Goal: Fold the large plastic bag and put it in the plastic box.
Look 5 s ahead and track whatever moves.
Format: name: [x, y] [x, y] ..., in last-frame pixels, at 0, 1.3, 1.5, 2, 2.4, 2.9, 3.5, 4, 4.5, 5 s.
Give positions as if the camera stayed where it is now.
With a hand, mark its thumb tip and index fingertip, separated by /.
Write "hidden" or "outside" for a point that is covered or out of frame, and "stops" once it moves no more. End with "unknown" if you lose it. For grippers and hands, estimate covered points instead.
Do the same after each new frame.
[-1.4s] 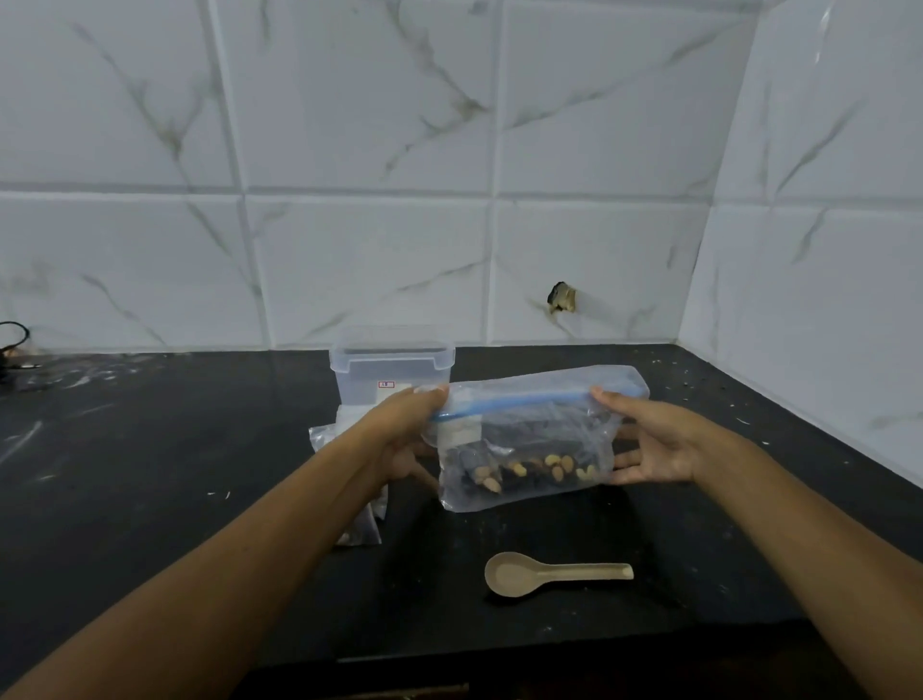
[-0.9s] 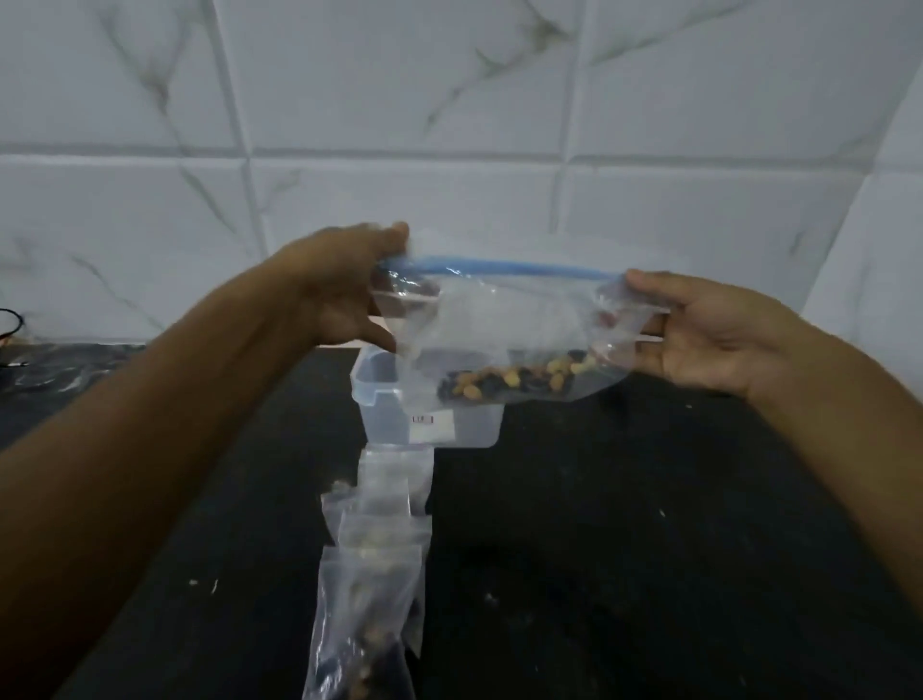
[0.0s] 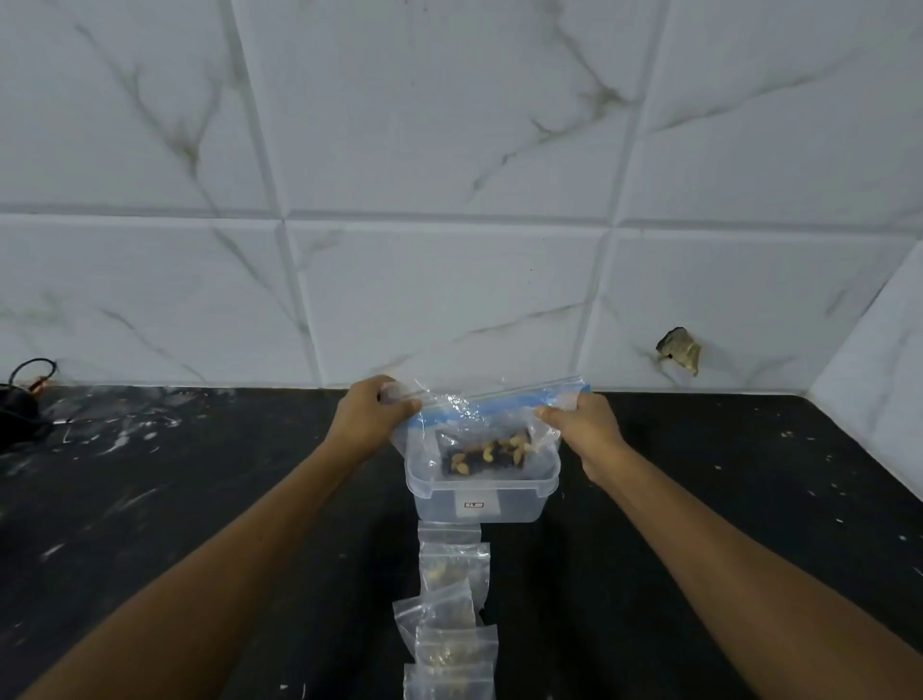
large zip bag with blue seal and nuts: [483, 433] [479, 442] [478, 443] [479, 413] [483, 418] [487, 413] [483, 422] [483, 446] stops
left hand: [417, 402]/[405, 398] [448, 442]/[449, 391] [450, 435]/[451, 393] [486, 487]/[478, 483] [452, 480]/[463, 492] [465, 476]/[472, 478] [402, 381]/[424, 394] [403, 402]/[406, 410] [444, 458]/[451, 399] [439, 467]/[464, 388]
right hand: [536, 413]/[545, 407] [505, 460]/[498, 374] [508, 435]/[503, 382] [477, 438]/[479, 468] [454, 444]/[460, 471] [429, 453]/[434, 475] [549, 384]/[533, 384] [551, 406]/[553, 406] [516, 447]/[502, 400] [515, 453]/[485, 371]

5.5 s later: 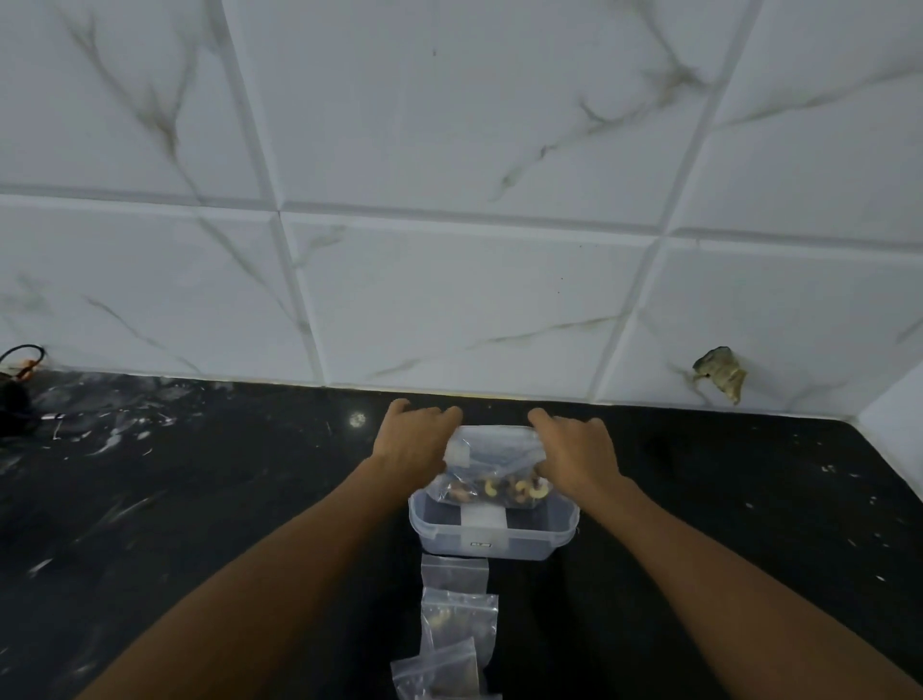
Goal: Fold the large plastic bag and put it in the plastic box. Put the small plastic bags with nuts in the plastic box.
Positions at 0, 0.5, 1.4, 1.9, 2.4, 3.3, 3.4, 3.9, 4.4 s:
small zip bag of nuts: hidden hidden outside outside [495, 621] [533, 503] [532, 504] [494, 501] [533, 504]
left hand: [444, 456]/[454, 420] [439, 451]/[448, 430] outside outside [441, 605]/[461, 612] [421, 498]/[423, 467] [419, 501]/[419, 468] [416, 502]/[420, 474] [401, 576]/[402, 573]
right hand: [535, 458]/[533, 427] [540, 458]/[541, 446] outside outside [506, 630]/[489, 640] [529, 511]/[557, 486] [528, 504]/[554, 485] [500, 494]/[509, 489] [507, 551]/[507, 563]

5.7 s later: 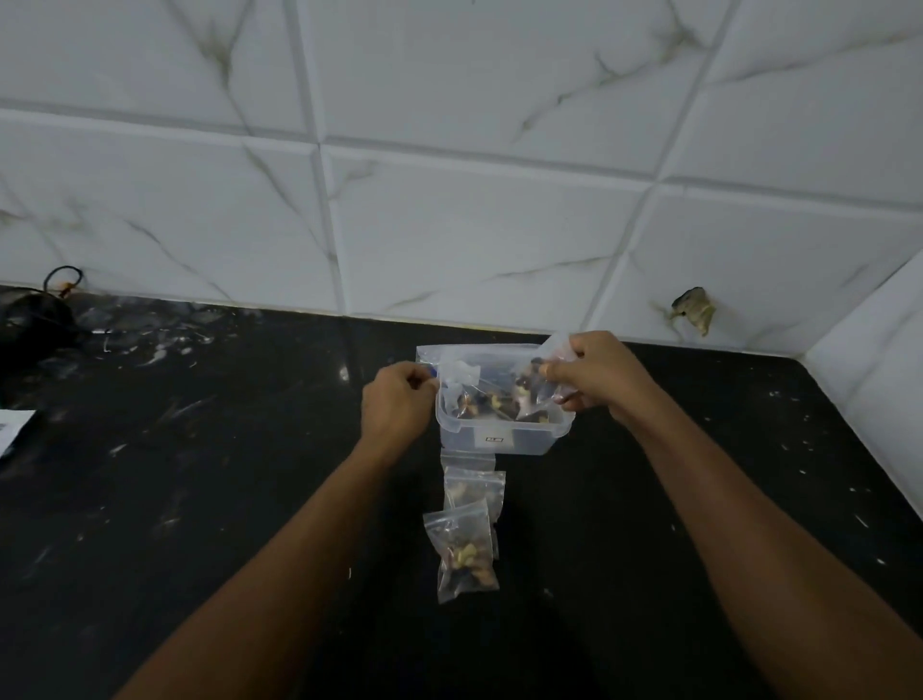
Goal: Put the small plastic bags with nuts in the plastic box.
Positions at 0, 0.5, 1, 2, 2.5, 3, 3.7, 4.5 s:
small zip bag of nuts: [542, 375] [520, 394] [522, 398] [547, 395] stops
small zip bag of nuts: [463, 551] [463, 551] [463, 551] [459, 556] [461, 556] [499, 451] [505, 392] [530, 398]
small zip bag of nuts: [475, 491] [475, 491] [475, 491] [475, 491] [475, 491] [475, 491] [475, 491] [475, 511]
left hand: [435, 379]/[439, 381] [444, 399]/[445, 403] [415, 453]/[417, 457] [438, 556]/[445, 556] [446, 562]/[455, 563] [473, 451]/[491, 451] [443, 392]/[446, 394] [459, 525]/[443, 529]
right hand: [538, 369]/[543, 367] [509, 419]/[528, 403] [530, 384]/[539, 392] [459, 560]/[470, 550] [462, 574]/[467, 563] [485, 471]/[488, 458] [509, 384]/[518, 385] [493, 506]/[500, 500]

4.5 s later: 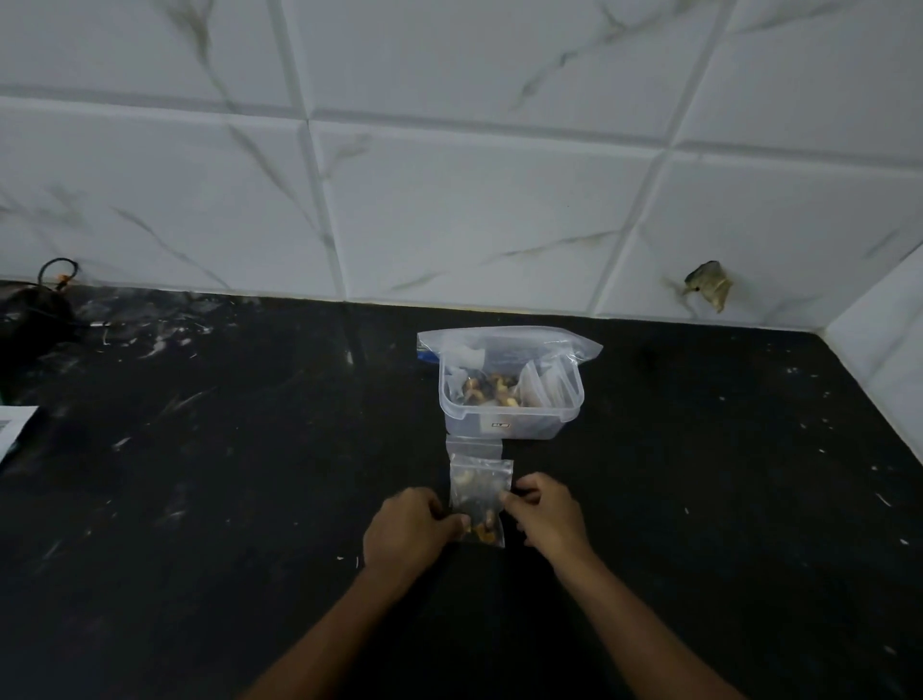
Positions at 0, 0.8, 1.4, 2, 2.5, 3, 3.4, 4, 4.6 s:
small zip bag of nuts: [480, 502] [516, 428] [502, 373] [501, 382] stops
small zip bag of nuts: [473, 449] [473, 449] [473, 449] [473, 449] [486, 510] [503, 433] [473, 381] [464, 388] [476, 387]
left hand: [465, 513]/[449, 518] [485, 432]/[493, 417] [447, 382]/[450, 391] [445, 445]/[439, 462] [456, 507]/[458, 509] [440, 415]/[450, 410] [445, 378]/[450, 396] [443, 380]/[449, 394] [430, 391]/[443, 391]
right hand: [500, 493]/[507, 487] [516, 426]/[508, 425] [516, 373]/[523, 375] [520, 415]/[522, 436] [481, 510]/[512, 473] [491, 428]/[491, 429] [477, 374]/[490, 366] [463, 389]/[488, 380] [618, 387]/[610, 390]

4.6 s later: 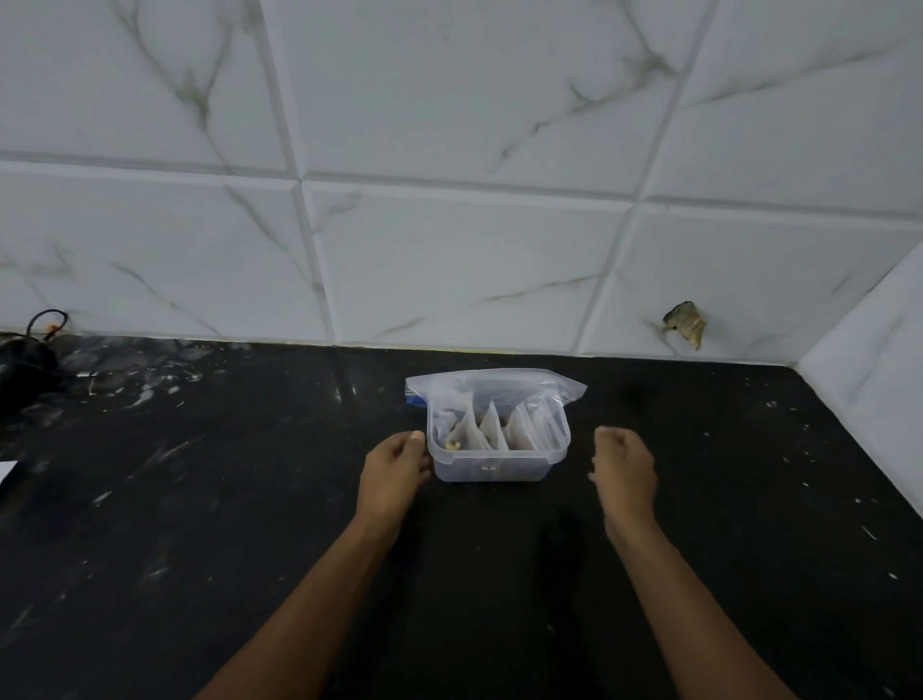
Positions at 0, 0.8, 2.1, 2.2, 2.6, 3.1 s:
large zip bag with blue seal and nuts: [495, 388] [490, 362] stops
clear plastic box: [498, 443] [489, 410] stops
small zip bag of nuts: [542, 424] [532, 392] stops
small zip bag of nuts: [524, 429] [513, 395] stops
small zip bag of nuts: [493, 429] [487, 391] stops
small zip bag of nuts: [464, 432] [466, 394] stops
beige spoon: hidden hidden outside outside [545, 575] [497, 469]
left hand: [419, 437]/[432, 436] [410, 385]/[435, 391] [391, 591]/[396, 569] [387, 594]/[392, 572] [410, 521]/[413, 500] [419, 427]/[418, 428]
right hand: [602, 429]/[595, 431] [548, 411]/[542, 411] outside outside [559, 583]/[552, 575] [512, 471]/[509, 476]

